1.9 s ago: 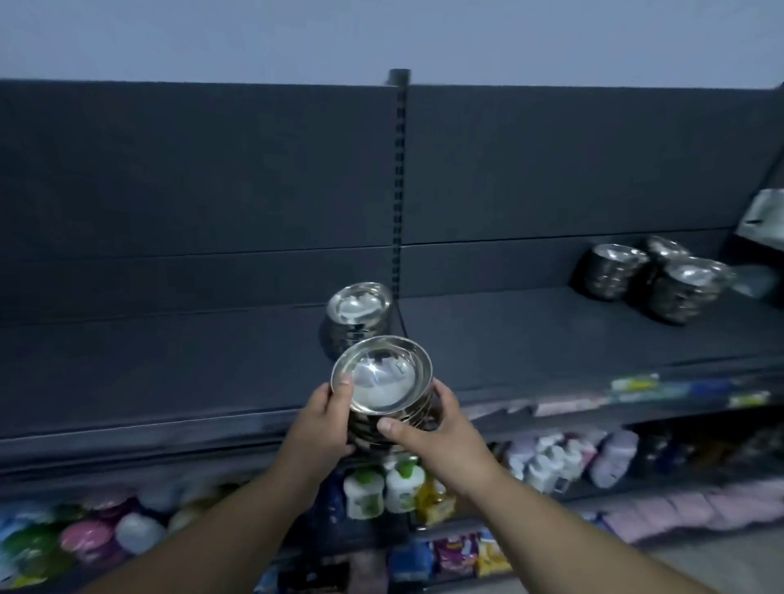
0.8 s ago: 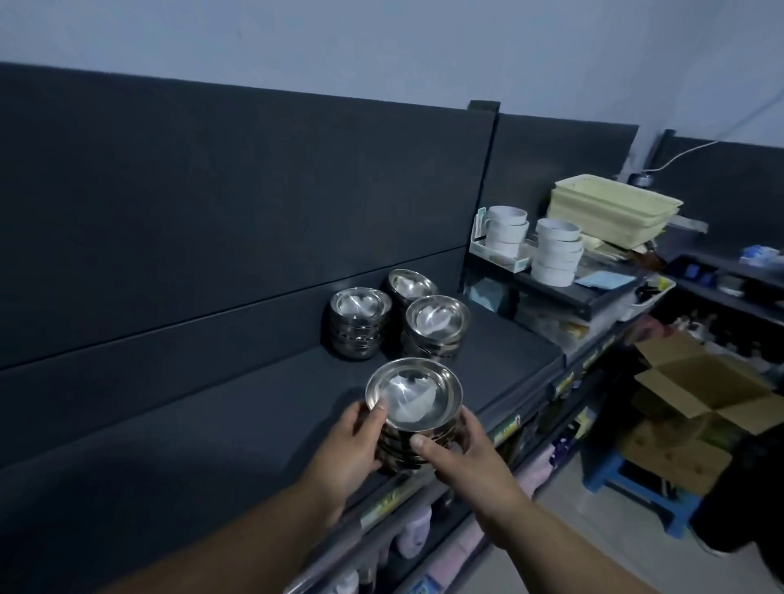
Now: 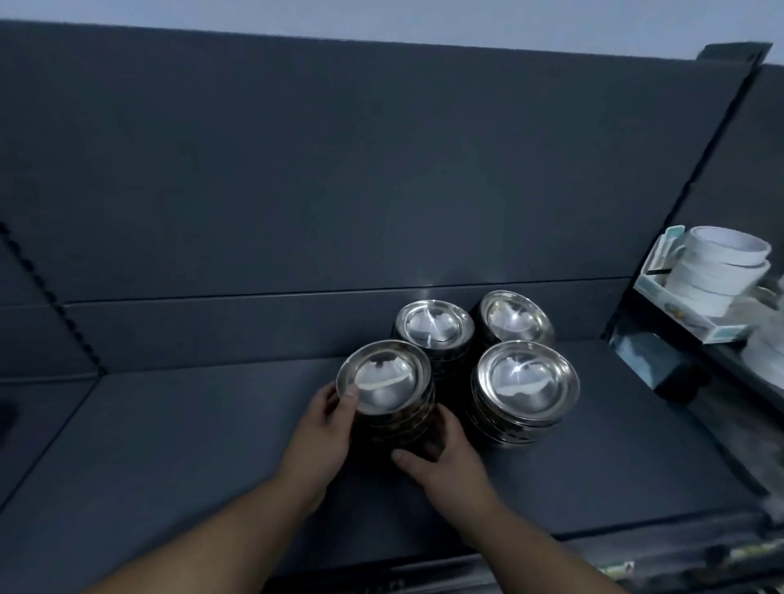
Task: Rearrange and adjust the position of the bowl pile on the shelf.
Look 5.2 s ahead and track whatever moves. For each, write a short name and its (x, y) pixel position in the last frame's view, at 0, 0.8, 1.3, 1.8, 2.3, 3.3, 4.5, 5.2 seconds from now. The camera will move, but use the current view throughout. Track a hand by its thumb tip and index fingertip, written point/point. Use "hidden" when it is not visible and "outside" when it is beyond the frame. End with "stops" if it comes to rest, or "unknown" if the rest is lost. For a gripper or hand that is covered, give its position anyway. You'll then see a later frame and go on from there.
stack of steel bowls: outside outside outside outside outside (100, 504) (52, 519) (53, 516)
left hand: (356, 383)/(359, 383) outside outside outside outside outside/(93, 485) outside/(39, 485) outside/(36, 462)
right hand: (388, 461)/(424, 407) (99, 573)/(165, 508) outside outside outside outside/(162, 504) (109, 461)/(124, 495) (131, 488)/(125, 485)

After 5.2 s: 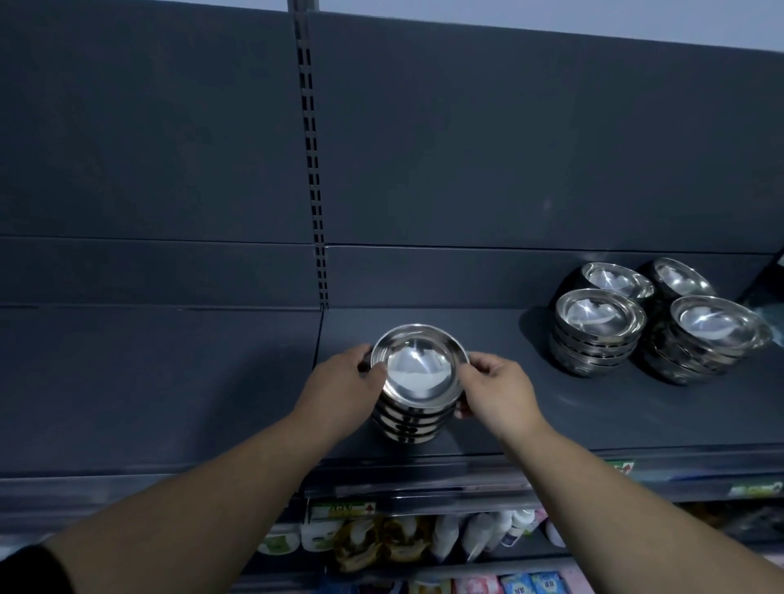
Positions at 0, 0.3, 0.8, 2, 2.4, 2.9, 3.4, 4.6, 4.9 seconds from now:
stack of steel bowls: (418, 381) (415, 383) (415, 380) (388, 367) (390, 369) (390, 366) (390, 364) (384, 367) (384, 367)
left hand: (381, 358)/(382, 348) (378, 358)/(387, 345) (403, 424)/(381, 348) (381, 405)/(354, 345) (380, 412)/(354, 345) (379, 426)/(352, 346) (376, 425)/(355, 353) (566, 430)/(534, 385) (600, 400)/(546, 371)
right hand: (460, 369)/(447, 369) (452, 367)/(448, 351) (429, 427)/(440, 353) (399, 413)/(414, 351) (397, 419)/(413, 357) (392, 424)/(414, 355) (398, 419)/(412, 360) (664, 454)/(669, 413) (681, 435)/(676, 399)

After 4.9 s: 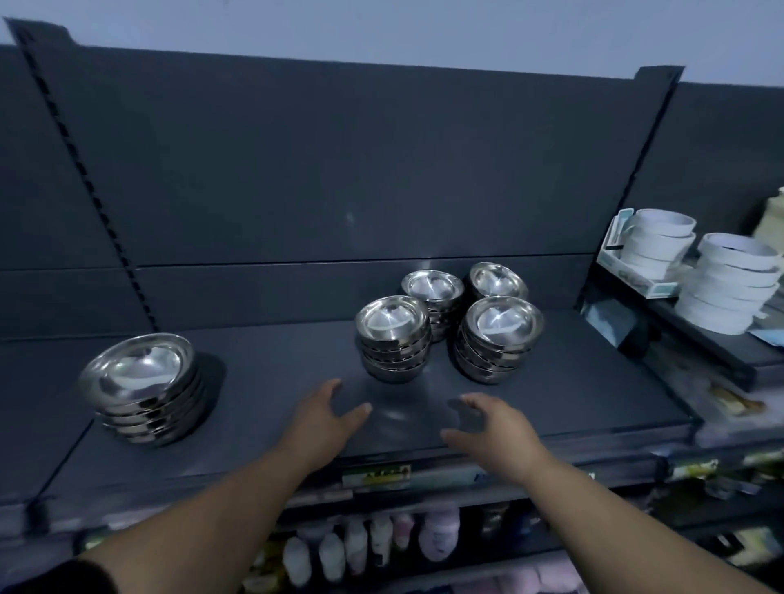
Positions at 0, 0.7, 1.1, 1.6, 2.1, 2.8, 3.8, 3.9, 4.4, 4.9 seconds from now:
stack of steel bowls: (393, 337) (394, 333) (357, 338) (302, 360) stops
left hand: (370, 405)/(339, 380) (364, 325)/(369, 330) (332, 331)/(339, 335) (280, 351)/(293, 361) (308, 404)/(277, 356) (309, 401)/(273, 343) (304, 390)/(265, 336) (304, 387)/(268, 335) (302, 399)/(265, 343) (302, 383)/(260, 335)
right hand: (438, 433)/(456, 398) (419, 311)/(422, 321) (382, 324)/(382, 330) (324, 354)/(335, 350) (323, 396)/(341, 333) (324, 395)/(336, 340) (320, 386)/(335, 331) (322, 384)/(333, 329) (327, 390)/(332, 331) (318, 381)/(333, 328)

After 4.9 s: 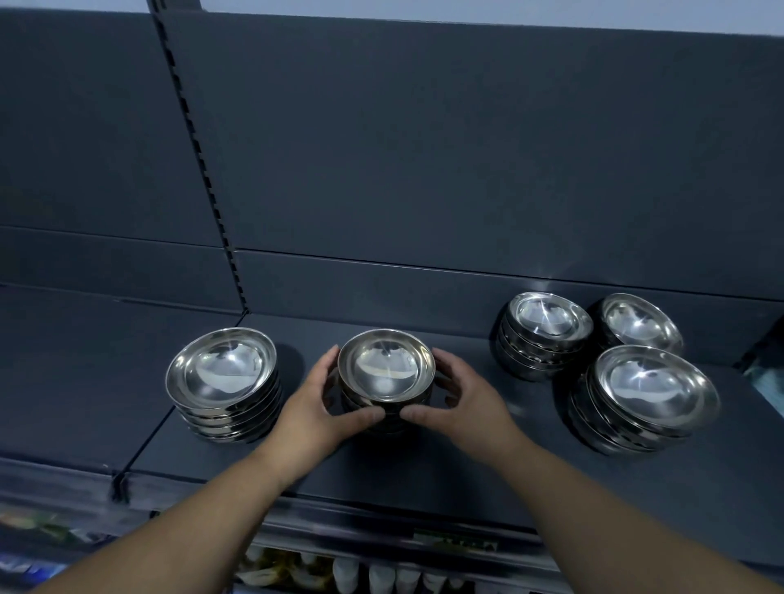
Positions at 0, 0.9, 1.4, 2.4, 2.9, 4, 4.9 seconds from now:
stack of steel bowls: (644, 399) (644, 399) (644, 399) (644, 399) (644, 399) (669, 403) (584, 410)
left hand: (385, 419)/(344, 346) (383, 445)/(349, 379) (377, 458)/(346, 390) (377, 440)/(348, 366) (391, 379)/(357, 320) (669, 413)/(566, 371) (565, 436)/(508, 386)
right hand: (402, 417)/(425, 351) (405, 448)/(421, 373) (406, 448)/(423, 382) (399, 432)/(423, 370) (436, 442)/(465, 391) (688, 466)/(686, 403) (583, 468)/(590, 387)

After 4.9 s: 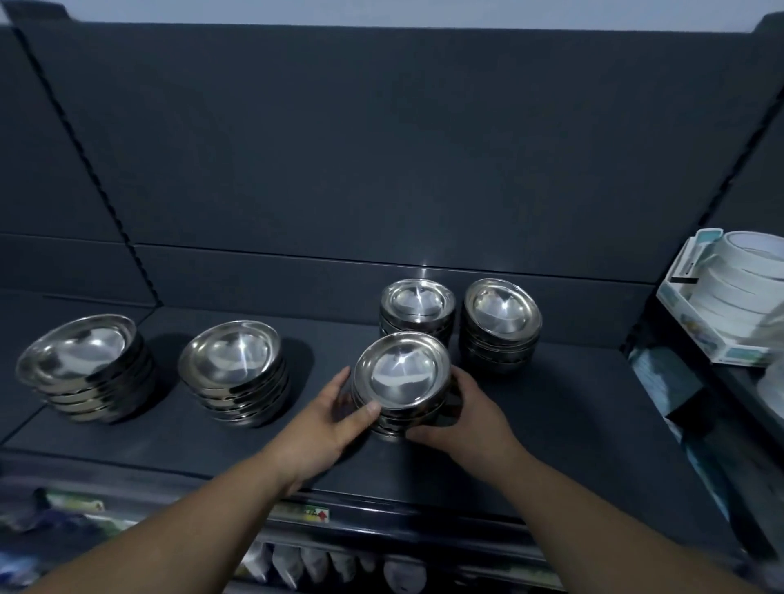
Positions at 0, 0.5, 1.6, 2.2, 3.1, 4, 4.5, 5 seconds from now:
left hand: (383, 408)/(358, 366) (381, 433)/(363, 370) (384, 429)/(360, 348) (384, 437)/(365, 367) (378, 428)/(361, 354) (386, 416)/(360, 345) (387, 423)/(358, 345) (385, 426)/(359, 351)
right hand: (405, 438)/(435, 365) (400, 440)/(435, 363) (400, 431)/(431, 356) (405, 440)/(431, 370) (407, 434)/(429, 361) (417, 390)/(426, 353) (411, 417)/(429, 353) (414, 416)/(433, 360)

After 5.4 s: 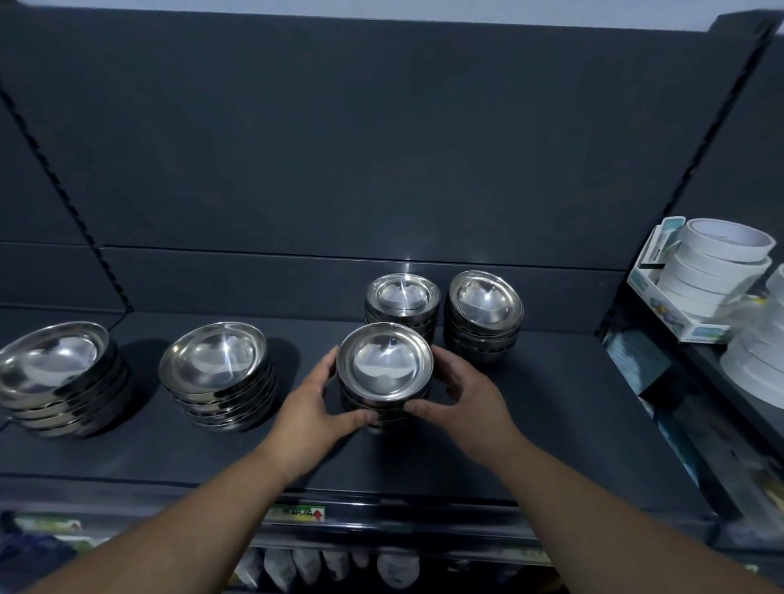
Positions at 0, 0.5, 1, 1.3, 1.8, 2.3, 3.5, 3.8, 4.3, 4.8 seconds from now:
stack of steel bowls: (385, 375) (384, 378) (383, 378) (384, 379) (385, 378) (373, 376) (361, 375) stops
stack of steel bowls: (484, 315) (484, 315) (484, 315) (484, 315) (484, 315) (484, 315) (484, 315) (484, 311) (499, 319) (606, 396)
left hand: (381, 419)/(344, 344) (394, 429)/(338, 343) (380, 416)/(343, 356) (382, 428)/(352, 357) (375, 403)/(332, 334) (359, 400)/(322, 341) (496, 372)/(472, 341) (487, 325)/(453, 325) (502, 323)/(471, 322) (591, 396)/(558, 383)
right hand: (405, 411)/(426, 347) (404, 414)/(419, 343) (403, 410)/(418, 338) (405, 430)/(416, 356) (399, 442)/(418, 364) (384, 442)/(414, 367) (531, 338)/(537, 338) (522, 311)/(522, 318) (519, 313)/(513, 315) (638, 394)/(622, 391)

